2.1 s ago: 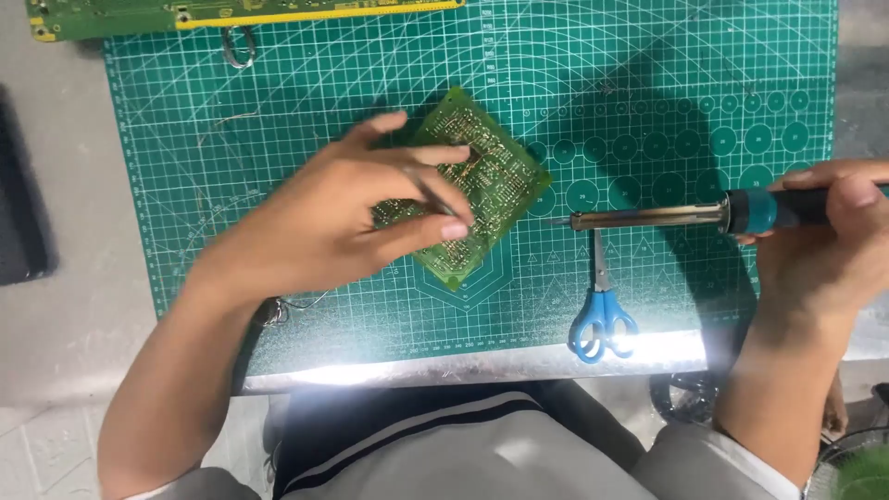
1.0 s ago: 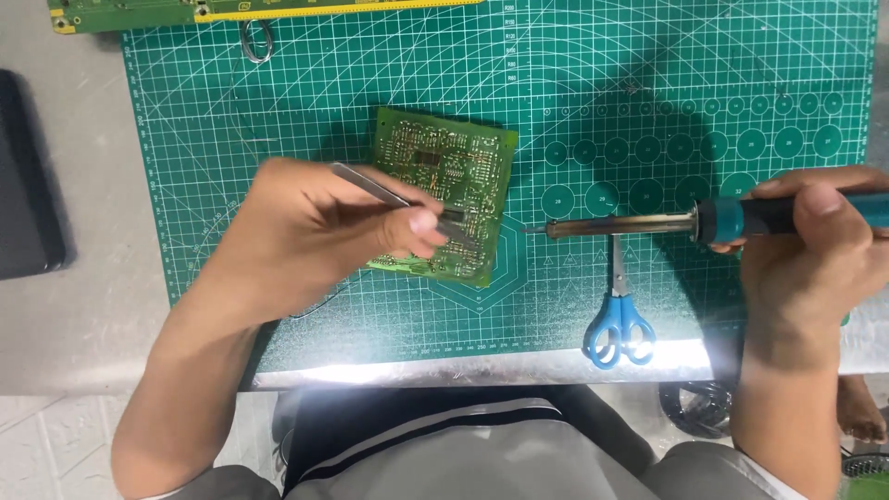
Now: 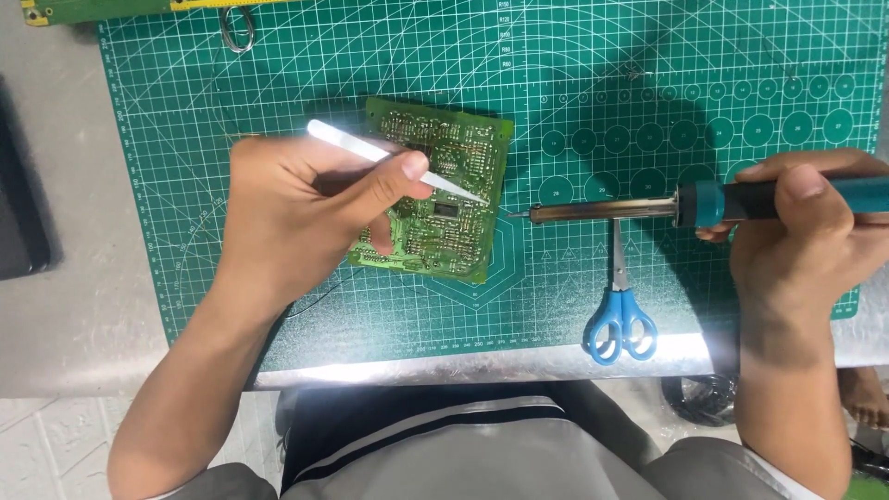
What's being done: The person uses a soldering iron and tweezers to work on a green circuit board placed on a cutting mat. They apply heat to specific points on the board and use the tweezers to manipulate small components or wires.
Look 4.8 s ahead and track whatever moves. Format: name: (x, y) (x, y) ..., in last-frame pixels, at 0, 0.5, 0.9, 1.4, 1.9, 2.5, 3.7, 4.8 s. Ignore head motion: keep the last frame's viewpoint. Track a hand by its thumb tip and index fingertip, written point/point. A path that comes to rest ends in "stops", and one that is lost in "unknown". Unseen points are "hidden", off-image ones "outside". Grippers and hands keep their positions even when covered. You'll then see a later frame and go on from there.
metal tweezers: (394, 162) (402, 169) (400, 171) (394, 162) (396, 155) (401, 162) (407, 168) (416, 168)
teal-handled soldering iron: (702, 204) (698, 204) (697, 204) (698, 206) (698, 205) (695, 204) (682, 203) (679, 206)
left hand: (421, 167)/(424, 183) (424, 168)/(404, 229) (425, 173)/(427, 188) (417, 165)/(419, 184) (413, 147)/(426, 183) (422, 161)/(428, 186) (431, 167)/(431, 191) (442, 174)/(446, 199)
right hand: (782, 164)/(747, 186) (778, 168)/(742, 183) (778, 168)/(741, 186) (777, 166)/(747, 185) (777, 171)/(744, 189) (777, 172)/(745, 187) (757, 170)/(729, 182) (752, 170)/(720, 185)

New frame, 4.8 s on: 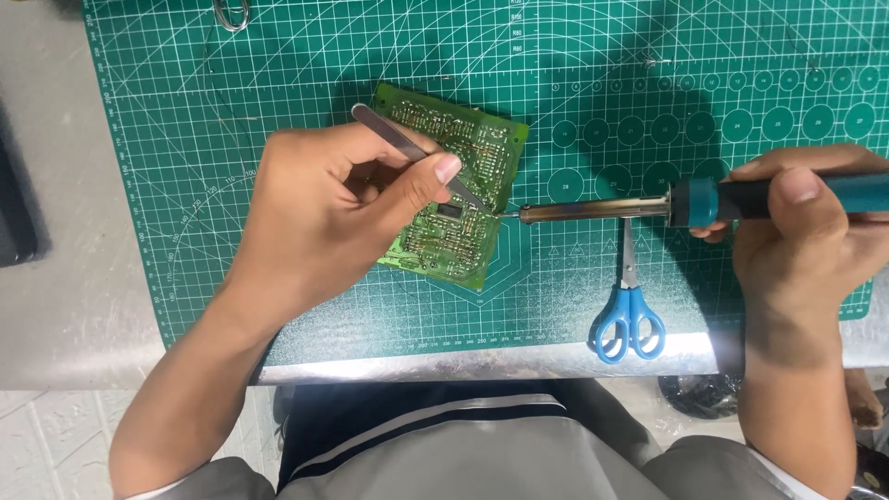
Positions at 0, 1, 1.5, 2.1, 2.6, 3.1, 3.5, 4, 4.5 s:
teal-handled soldering iron: (694, 203) (693, 204) (692, 207) (699, 219) (696, 222) (702, 225) (701, 224) (699, 224) (693, 232)
right hand: (775, 166)/(738, 181) (776, 165)/(741, 181) (778, 171)/(743, 186) (794, 191)/(770, 208) (789, 193)/(765, 210) (809, 197)/(790, 215) (799, 198)/(780, 219) (793, 195)/(775, 221) (804, 209)/(796, 207)

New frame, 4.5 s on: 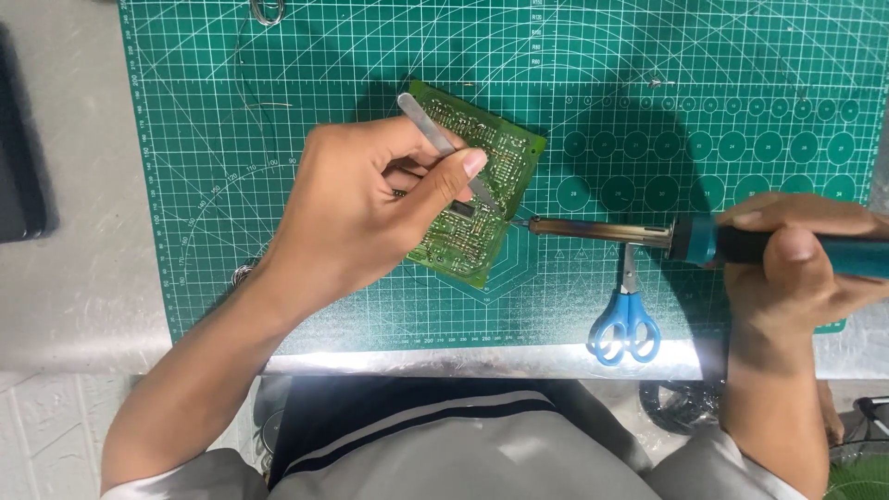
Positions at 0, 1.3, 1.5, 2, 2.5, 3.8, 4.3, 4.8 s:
metal tweezers: (453, 157) (456, 164) (458, 166) (462, 167) (460, 165) (462, 171) (464, 175) (444, 159)
teal-handled soldering iron: (696, 240) (708, 240) (698, 217) (696, 200) (689, 195) (698, 202) (705, 201) (728, 195)
left hand: (481, 168)/(472, 196) (482, 180)/(477, 176) (484, 181)/(479, 176) (486, 182)/(481, 177) (484, 179)/(480, 174) (488, 187)/(481, 191) (491, 190)/(490, 186) (473, 166)/(467, 190)
right hand: (800, 221)/(790, 221) (812, 220)/(801, 220) (779, 186)/(744, 202) (768, 161)/(731, 185) (759, 152)/(720, 177) (769, 165)/(734, 186) (777, 166)/(749, 181) (807, 160)/(774, 179)

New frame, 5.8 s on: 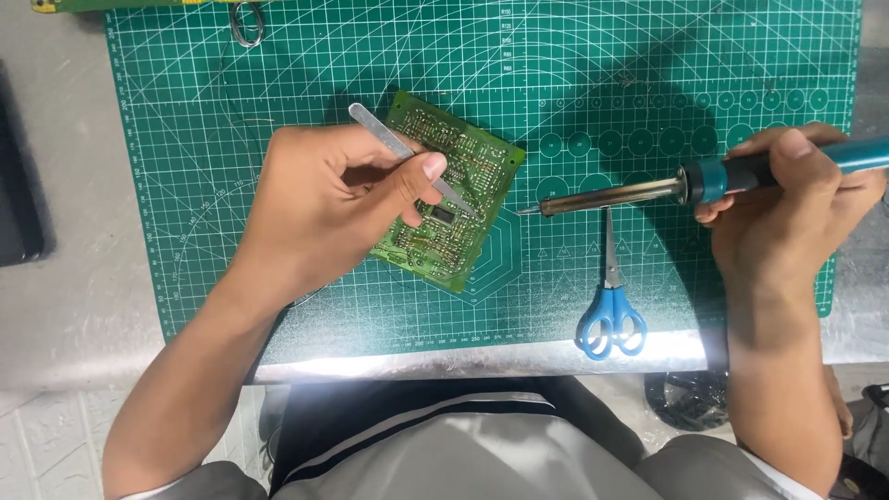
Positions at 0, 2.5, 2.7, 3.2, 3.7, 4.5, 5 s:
metal tweezers: (413, 160) (383, 140) (388, 143) (385, 141) (392, 159) (525, 193) (590, 210)
teal-handled soldering iron: (707, 181) hidden outside outside outside hidden hidden
left hand: (442, 165)/(434, 197) (410, 146)/(416, 145) (415, 145)/(419, 153) (412, 146)/(415, 162) (415, 173)/(418, 189) (485, 301)/(492, 280) (449, 276)/(459, 189)

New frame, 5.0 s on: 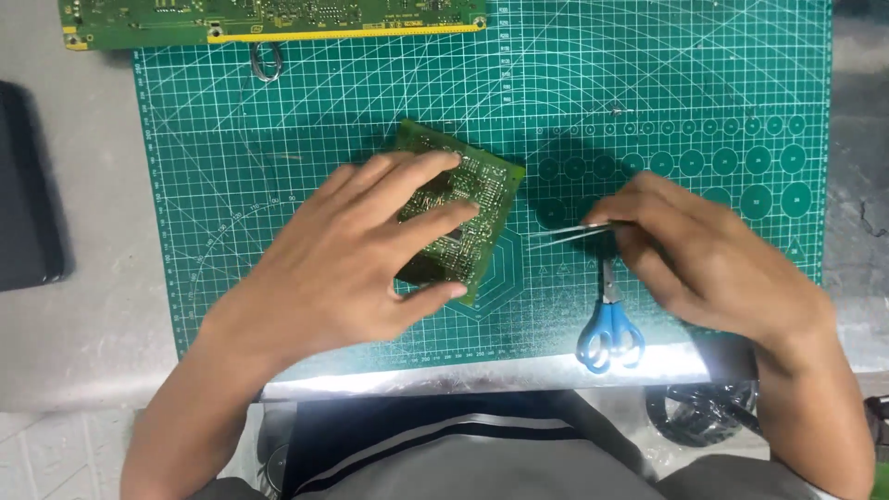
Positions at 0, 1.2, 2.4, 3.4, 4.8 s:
metal tweezers: (590, 229) (552, 243) (562, 242) (563, 240) (589, 239)
left hand: (460, 293)/(469, 211) (474, 264)/(477, 245) (466, 267)/(492, 229) (466, 265)/(492, 232) (560, 285)/(566, 229)
right hand: (620, 247)/(581, 223) (549, 254)/(533, 253) (552, 258)/(530, 240) (553, 257)/(533, 242) (577, 275)/(568, 247)

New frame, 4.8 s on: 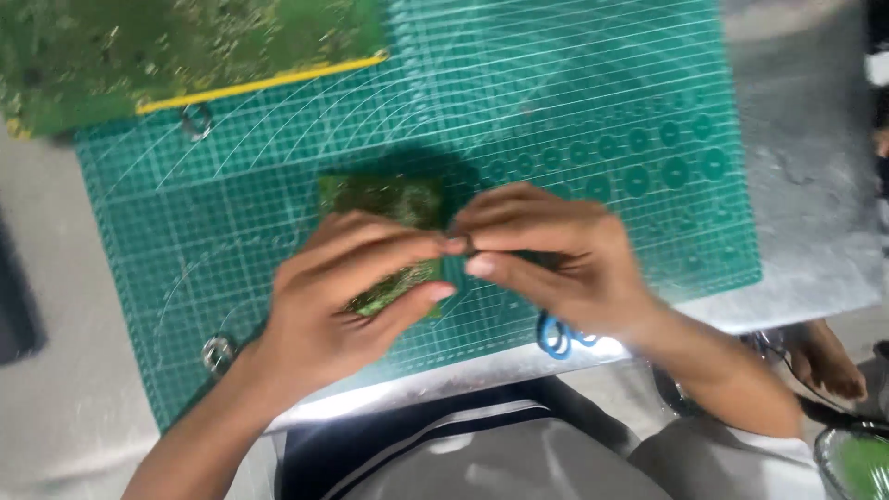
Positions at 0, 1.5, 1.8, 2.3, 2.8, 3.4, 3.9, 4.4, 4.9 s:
metal tweezers: (469, 246) (337, 269) (344, 268) (351, 268) (354, 270) stops
teal-handled soldering iron: hidden (749, 25) (606, 179) (581, 194) (572, 195) stops
left hand: (452, 291)/(443, 241) (345, 278)/(357, 273) (360, 274)/(367, 281) (365, 272)/(375, 280) (368, 271)/(373, 291) (370, 272)/(374, 288) stops
right hand: (465, 279)/(452, 256) (775, 75)/(731, 57) (665, 100)/(632, 128) (647, 127)/(618, 153) (635, 129)/(607, 156) (624, 132)/(601, 158) stops

